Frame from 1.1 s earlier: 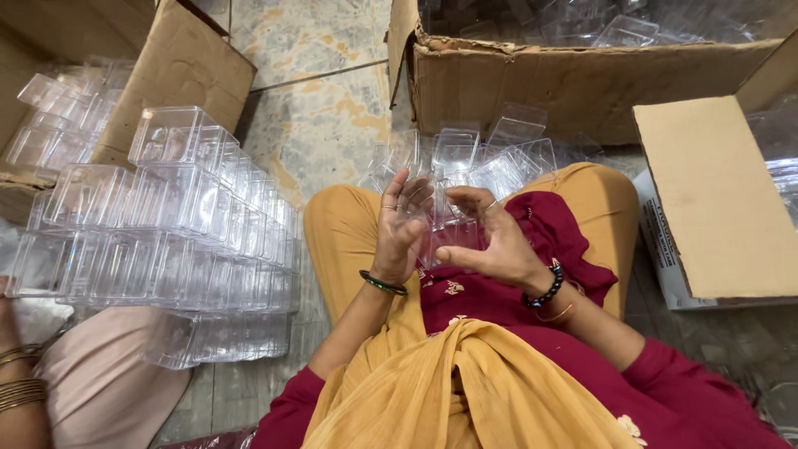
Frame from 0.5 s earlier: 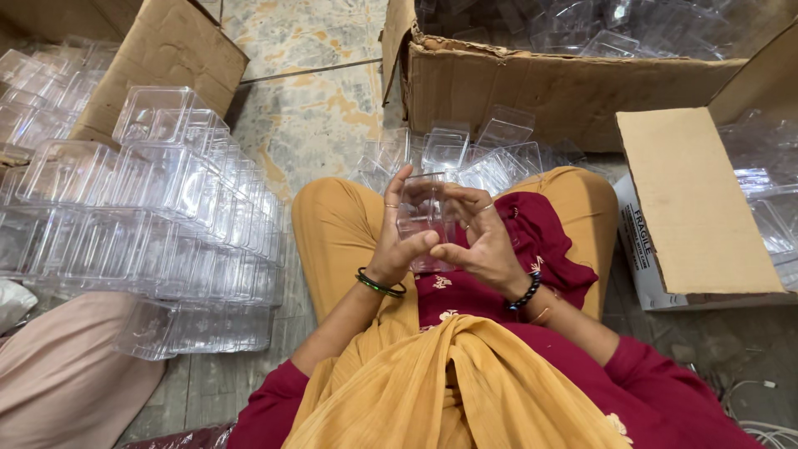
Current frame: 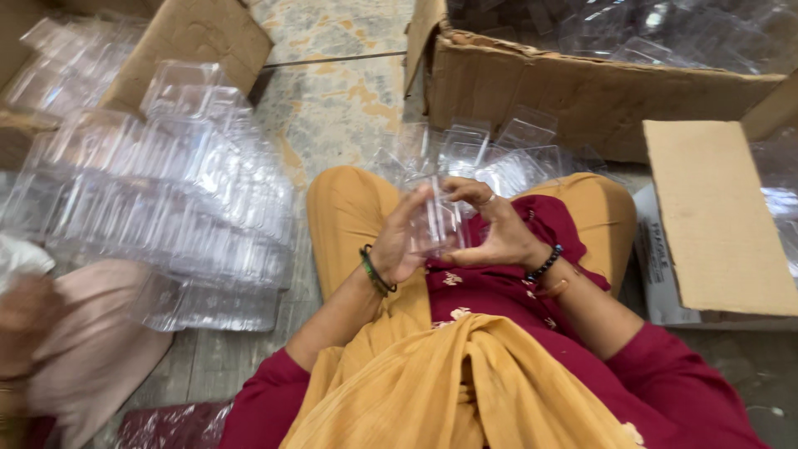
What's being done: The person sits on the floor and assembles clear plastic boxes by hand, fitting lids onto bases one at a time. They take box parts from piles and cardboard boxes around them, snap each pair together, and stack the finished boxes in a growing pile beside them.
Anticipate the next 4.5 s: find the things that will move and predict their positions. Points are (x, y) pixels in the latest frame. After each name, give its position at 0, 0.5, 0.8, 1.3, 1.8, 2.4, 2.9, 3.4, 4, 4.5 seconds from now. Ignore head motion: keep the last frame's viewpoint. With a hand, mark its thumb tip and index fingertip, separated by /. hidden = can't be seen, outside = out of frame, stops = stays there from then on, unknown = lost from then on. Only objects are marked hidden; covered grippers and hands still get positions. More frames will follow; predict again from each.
clear plastic box with lid: (438, 221) (213, 217) (96, 308) (138, 319) outside hidden hidden hidden hidden hidden
small stack of clear plastic boxes: (212, 306) (212, 306) (212, 306) (212, 306) (212, 306) (212, 310) (217, 306) (199, 315) (165, 297) (175, 305)
clear plastic lid: hidden hidden (493, 245) (493, 245) (493, 245) (528, 240) (540, 238) (547, 233) (549, 236) (504, 245)
left hand: (425, 189)/(448, 188) (151, 230)/(184, 207) (23, 310)/(43, 306) (118, 322)/(120, 310) (196, 292)/(201, 315) (295, 326)/(232, 322) (293, 317)/(245, 319) (277, 320)/(222, 327) (247, 302)/(175, 314) (212, 361)/(193, 382)
right hand: (447, 261)/(447, 196) (449, 244)/(451, 184) (471, 232)/(476, 185) (477, 241)/(476, 209) (468, 239)/(465, 211) (559, 213)/(565, 206) (566, 204)/(571, 201) (571, 200)/(579, 199) (569, 201)/(579, 200) (312, 88)/(314, 53)

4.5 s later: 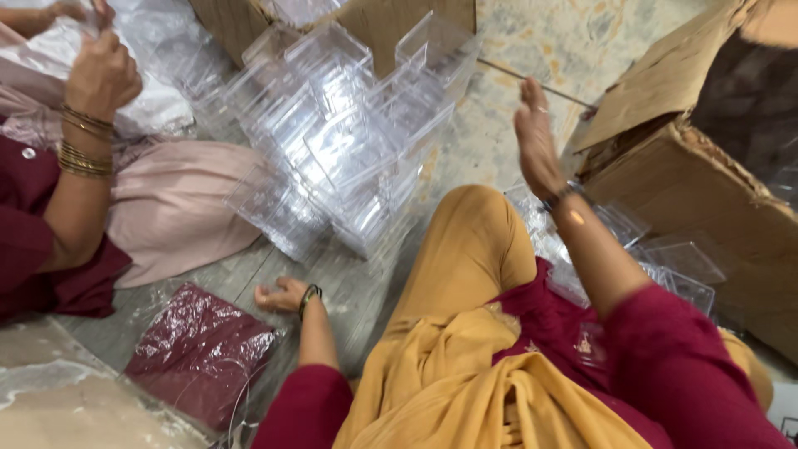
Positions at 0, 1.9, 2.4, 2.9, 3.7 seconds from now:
clear plastic lid: (594, 345) (594, 345) (607, 340) (620, 335) (653, 349)
left hand: (268, 277)/(245, 285) (434, 337)/(471, 344) (570, 409)/(588, 415) (590, 398)/(588, 386) (679, 262)/(641, 204)
right hand: (517, 108)/(531, 73) outside/(548, 396) (600, 349)/(622, 325) (593, 351)/(623, 329) (614, 350)/(659, 343)

